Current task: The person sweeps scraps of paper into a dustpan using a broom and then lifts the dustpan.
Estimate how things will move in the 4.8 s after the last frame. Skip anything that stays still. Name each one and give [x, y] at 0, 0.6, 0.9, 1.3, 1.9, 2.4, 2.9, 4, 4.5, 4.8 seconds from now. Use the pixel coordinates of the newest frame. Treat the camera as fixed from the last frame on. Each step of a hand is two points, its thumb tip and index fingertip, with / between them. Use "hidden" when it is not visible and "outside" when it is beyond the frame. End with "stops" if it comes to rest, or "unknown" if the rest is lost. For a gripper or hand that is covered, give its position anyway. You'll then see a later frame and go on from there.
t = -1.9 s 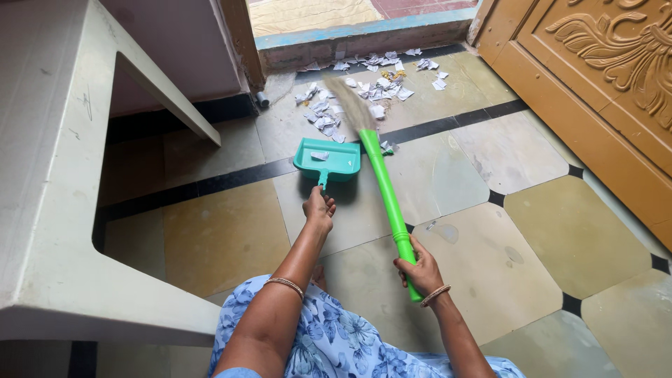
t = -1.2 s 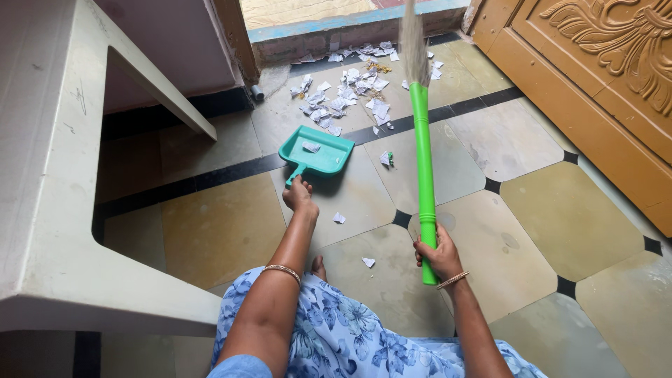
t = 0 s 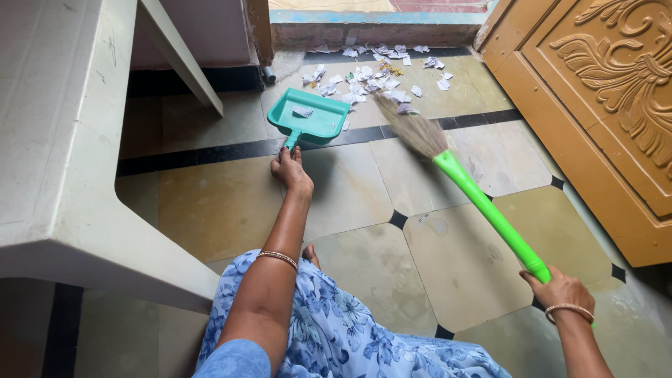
green-handled grass broom: [462, 181] [406, 155] [458, 193] [452, 169] [410, 141] [437, 151] [393, 157] [385, 161] [445, 163] [460, 144]
teal plastic dustpan: [307, 119] [307, 144] [321, 148] [323, 146] [328, 144] stops
pile of white paper scraps: [373, 80] [381, 75] [398, 71] [393, 66] [391, 57] [383, 58] [410, 63] [425, 64] [405, 69] [402, 69]
left hand: [282, 149]/[286, 152] [289, 154]/[292, 159] [302, 163]/[302, 168] [313, 165]/[319, 169] [316, 170]/[320, 173] [316, 172]/[319, 176] stops
right hand: [521, 274]/[543, 278] [445, 240]/[461, 245] [506, 292]/[525, 295] [488, 259]/[508, 265] [416, 226]/[429, 208] [425, 221]/[435, 208] [411, 225]/[412, 205] [399, 235]/[392, 216] [453, 227]/[443, 218] [454, 224]/[449, 208]

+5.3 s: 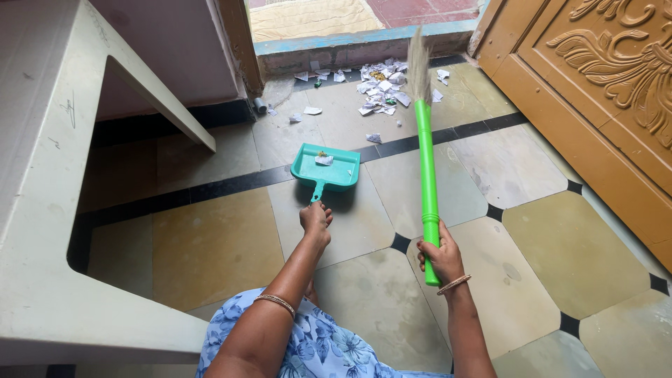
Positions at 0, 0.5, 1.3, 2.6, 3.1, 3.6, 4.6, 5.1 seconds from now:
green-handled grass broom: [426, 152] [435, 180] [399, 182] [459, 149] [375, 122] [405, 200] [305, 158] [342, 165]
teal plastic dustpan: [326, 169] [326, 168] [326, 166] [324, 168] [318, 165] stops
pile of white paper scraps: [383, 86] [364, 100] [356, 81] [373, 91] [332, 93] [301, 100] [300, 98] [324, 99]
left hand: [319, 203]/[321, 205] [319, 201]/[321, 204] [319, 201]/[322, 203] [324, 200]/[326, 204] [323, 196]/[319, 202] [324, 194]/[312, 206] [305, 199]/[316, 197] [307, 198]/[313, 200]
right hand: [422, 245]/[430, 217] [456, 268]/[460, 233] [423, 263]/[432, 228] [455, 209]/[463, 189] [384, 172]/[396, 144] [412, 304]/[437, 265] [320, 228]/[333, 198] [358, 226]/[362, 208]

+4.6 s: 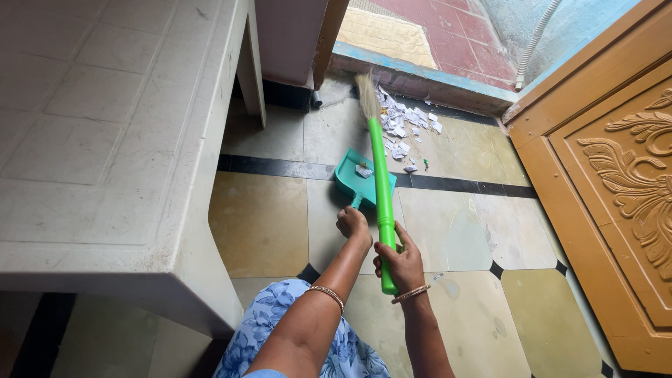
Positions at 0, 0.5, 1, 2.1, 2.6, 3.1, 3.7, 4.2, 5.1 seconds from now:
green-handled grass broom: [381, 176] [412, 194] [455, 239] [485, 260] [473, 254] [474, 262] [533, 293] [465, 266] [485, 258]
teal plastic dustpan: [362, 180] [364, 180] [366, 184] stops
pile of white paper scraps: [399, 122] [419, 130] [437, 140] [463, 157] [478, 162] [487, 166] [474, 172] [480, 168] [457, 163]
left hand: [346, 209]/[354, 210] [349, 209]/[349, 212] [350, 212]/[346, 214] [350, 217]/[348, 223] [343, 220]/[340, 226] [343, 219]/[342, 219] [347, 212]/[341, 213] stops
right hand: [378, 247]/[391, 221] [414, 257]/[414, 240] [456, 329]/[467, 297] [468, 344]/[479, 314] [457, 340]/[470, 308] [474, 365]/[492, 323] [510, 365]/[524, 342] [469, 355]/[481, 321] [480, 345]/[496, 318]

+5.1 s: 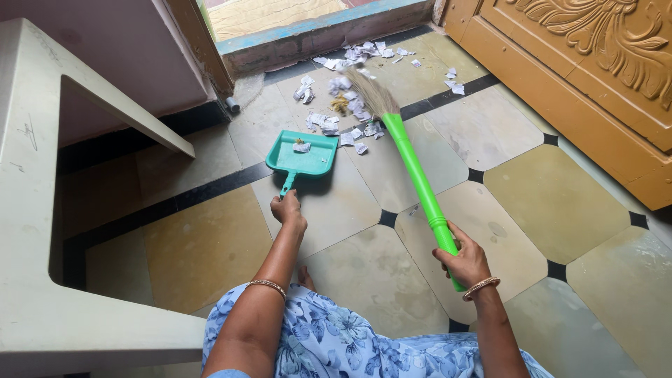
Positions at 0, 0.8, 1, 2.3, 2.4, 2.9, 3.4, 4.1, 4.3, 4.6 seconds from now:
green-handled grass broom: [414, 170] [439, 124] [408, 100] [392, 174] [388, 178] [399, 172] [371, 177] [407, 176] [380, 171] [360, 186]
pile of white paper scraps: [344, 97] [324, 92] [323, 91] [335, 99] [340, 100] [324, 108] [322, 103] [357, 100] [332, 98] [335, 93]
right hand: [436, 252]/[448, 220] [435, 194]/[445, 176] [410, 148]/[413, 144] [409, 265]/[405, 248] [397, 267]/[401, 253] [407, 256]/[407, 243] [391, 268]/[395, 254] [401, 255]/[408, 245] [395, 261]/[396, 248] [385, 268]/[385, 255]

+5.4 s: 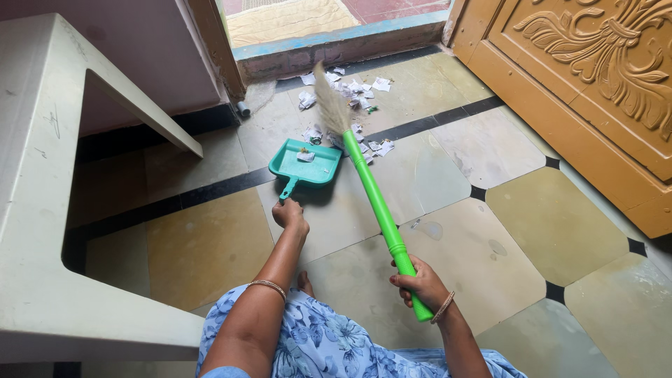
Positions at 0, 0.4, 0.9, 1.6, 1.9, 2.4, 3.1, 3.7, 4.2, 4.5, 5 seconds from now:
green-handled grass broom: [372, 189] [404, 183] [382, 189] [477, 253] [465, 190] [445, 197] [489, 179] [498, 184] [470, 171] [456, 192] [399, 223]
pile of white paper scraps: [349, 107] [356, 108] [349, 106] [389, 102] [383, 90] [390, 93] [382, 95] [374, 92] [375, 92] [372, 92] [349, 92]
right hand: [393, 279]/[394, 266] [414, 274]/[417, 261] [404, 286]/[406, 272] [573, 374]/[579, 323] [501, 293]/[519, 267] [466, 287]/[479, 268] [481, 261]/[503, 239] [480, 278]/[509, 259] [470, 253]/[490, 231] [449, 263]/[462, 247] [384, 305]/[391, 294]

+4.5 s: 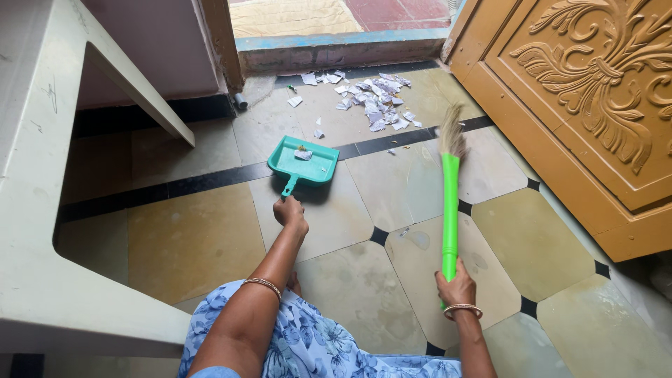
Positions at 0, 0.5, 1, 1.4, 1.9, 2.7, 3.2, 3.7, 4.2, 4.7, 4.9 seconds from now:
green-handled grass broom: [450, 205] [396, 230] [407, 155] [388, 145] [368, 121] [431, 117] [354, 159] [307, 161] [306, 198] [299, 175] [326, 171]
pile of white paper scraps: [378, 100] [359, 97] [344, 91] [315, 108] [311, 105] [321, 114] [294, 119] [300, 122] [287, 126] [303, 122] [319, 123]
right hand: [438, 273]/[451, 259] [376, 310]/[382, 299] [401, 216]/[407, 213] [405, 218]/[419, 189] [378, 173]/[384, 156] [428, 167]/[442, 155] [399, 251]/[405, 217] [340, 232]/[346, 198] [386, 297]/[381, 251] [333, 252]/[343, 223] [340, 240]/[349, 217]

